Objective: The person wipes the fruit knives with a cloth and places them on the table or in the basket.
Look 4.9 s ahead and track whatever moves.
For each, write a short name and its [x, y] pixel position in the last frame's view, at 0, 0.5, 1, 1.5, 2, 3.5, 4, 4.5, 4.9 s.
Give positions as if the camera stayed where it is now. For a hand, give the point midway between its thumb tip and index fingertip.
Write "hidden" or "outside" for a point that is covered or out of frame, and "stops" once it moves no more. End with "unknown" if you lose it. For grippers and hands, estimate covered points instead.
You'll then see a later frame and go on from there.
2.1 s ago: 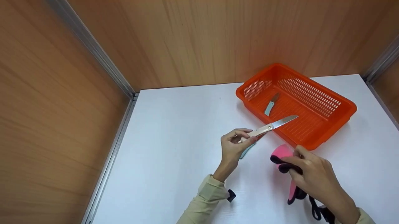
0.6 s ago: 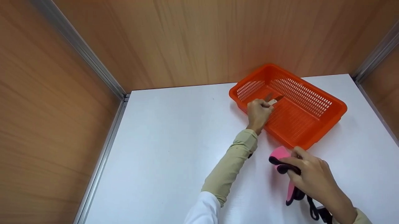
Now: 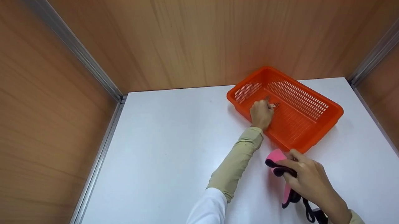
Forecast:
cream-handled fruit knife: [273, 106] [274, 111] [275, 112] stops
light blue-handled fruit knife: [251, 137] [251, 137] [251, 137] [251, 137] [251, 137] [243, 145] stops
left hand: [268, 108] [267, 112] [267, 113] [269, 106] [266, 115] [237, 148] [236, 152] [232, 154] [233, 154]

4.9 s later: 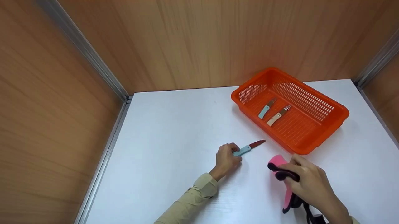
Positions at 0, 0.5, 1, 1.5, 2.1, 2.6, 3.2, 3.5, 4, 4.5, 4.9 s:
light blue-handled fruit knife: [248, 148] [246, 147] [244, 143] [244, 146] [240, 156] [236, 163] [239, 165] [239, 167] [237, 165] stops
pink cloth with black trim: [285, 176] [285, 177] [286, 177] [288, 173] [286, 167] [285, 165] [275, 168] [271, 166] [269, 165] [267, 166] [269, 169]
left hand: [237, 154] [235, 148] [231, 146] [229, 149] [227, 158] [225, 162] [230, 164] [232, 165] [233, 166] [229, 167] [225, 169]
right hand: [279, 174] [278, 175] [278, 175] [282, 170] [285, 160] [285, 156] [272, 159] [268, 165] [260, 174] [260, 174] [263, 175]

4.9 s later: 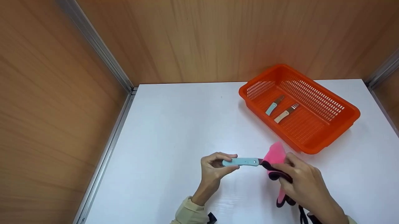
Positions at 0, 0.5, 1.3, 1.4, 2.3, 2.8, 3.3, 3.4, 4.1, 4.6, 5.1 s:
light blue-handled fruit knife: [254, 162] [249, 161] [244, 161] [245, 161] [251, 165] stops
pink cloth with black trim: [277, 167] [279, 169] [288, 167] [288, 167] [269, 164] [270, 165] [276, 170] [277, 170] [285, 170] [284, 169] [279, 167]
left hand: [232, 165] [227, 164] [222, 163] [223, 164] [232, 167] [230, 167] [227, 166] [226, 166] [224, 166] [224, 166] [227, 167]
right hand: [271, 173] [275, 172] [284, 164] [284, 163] [263, 170] [264, 171] [270, 171] [271, 171] [279, 167] [279, 165] [273, 163]

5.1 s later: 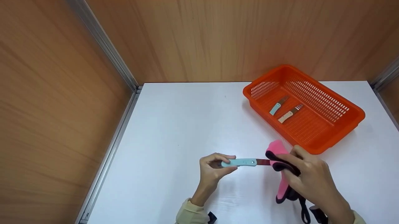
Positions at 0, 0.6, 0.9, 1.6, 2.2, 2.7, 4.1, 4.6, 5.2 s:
light blue-handled fruit knife: [252, 162] [255, 164] [254, 164] [250, 163] [248, 161] [252, 164] [246, 163] [243, 169] [244, 174]
pink cloth with black trim: [282, 167] [271, 164] [271, 163] [281, 169] [288, 166] [276, 169] [283, 174] [288, 177] [287, 177]
left hand: [231, 165] [234, 167] [231, 167] [228, 166] [226, 165] [229, 168] [223, 165] stops
right hand: [277, 163] [263, 169] [264, 168] [275, 168] [284, 163] [271, 165] [277, 173] [280, 175] [282, 175]

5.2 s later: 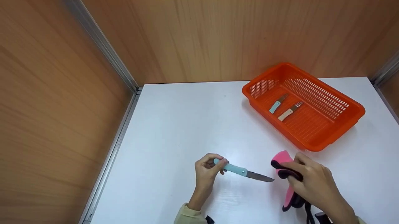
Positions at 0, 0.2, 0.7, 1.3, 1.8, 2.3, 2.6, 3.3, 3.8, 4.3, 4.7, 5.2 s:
light blue-handled fruit knife: [244, 172] [245, 170] [247, 170] [247, 167] [251, 165] [249, 164] [250, 163] [247, 163] [246, 163] [251, 166] stops
pink cloth with black trim: [287, 174] [286, 174] [289, 173] [292, 168] [280, 166] [267, 160] [269, 162] [281, 168] [290, 165] [280, 166] [265, 162] [268, 160]
left hand: [223, 160] [222, 161] [226, 168] [227, 167] [230, 166] [231, 167] [229, 167] [224, 165] [224, 166] [230, 167] stops
right hand: [281, 172] [281, 172] [283, 170] [287, 163] [275, 160] [259, 172] [263, 170] [276, 169] [286, 163] [277, 161] [258, 170] [261, 169]

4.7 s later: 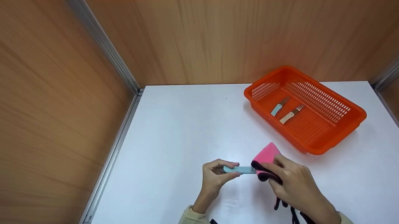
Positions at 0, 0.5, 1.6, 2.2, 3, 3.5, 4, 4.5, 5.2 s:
light blue-handled fruit knife: [252, 170] [254, 169] [244, 164] [247, 165] [250, 167] [248, 167] [247, 167] [244, 162] [252, 162]
pink cloth with black trim: [267, 166] [270, 164] [284, 171] [283, 164] [267, 165] [273, 171] [282, 173] [293, 167] [267, 163]
left hand: [234, 171] [231, 170] [222, 163] [226, 164] [230, 166] [225, 165] [224, 164] [222, 162] [232, 162]
right hand: [260, 174] [263, 173] [280, 169] [280, 159] [261, 175] [268, 174] [278, 173] [289, 164] [262, 164]

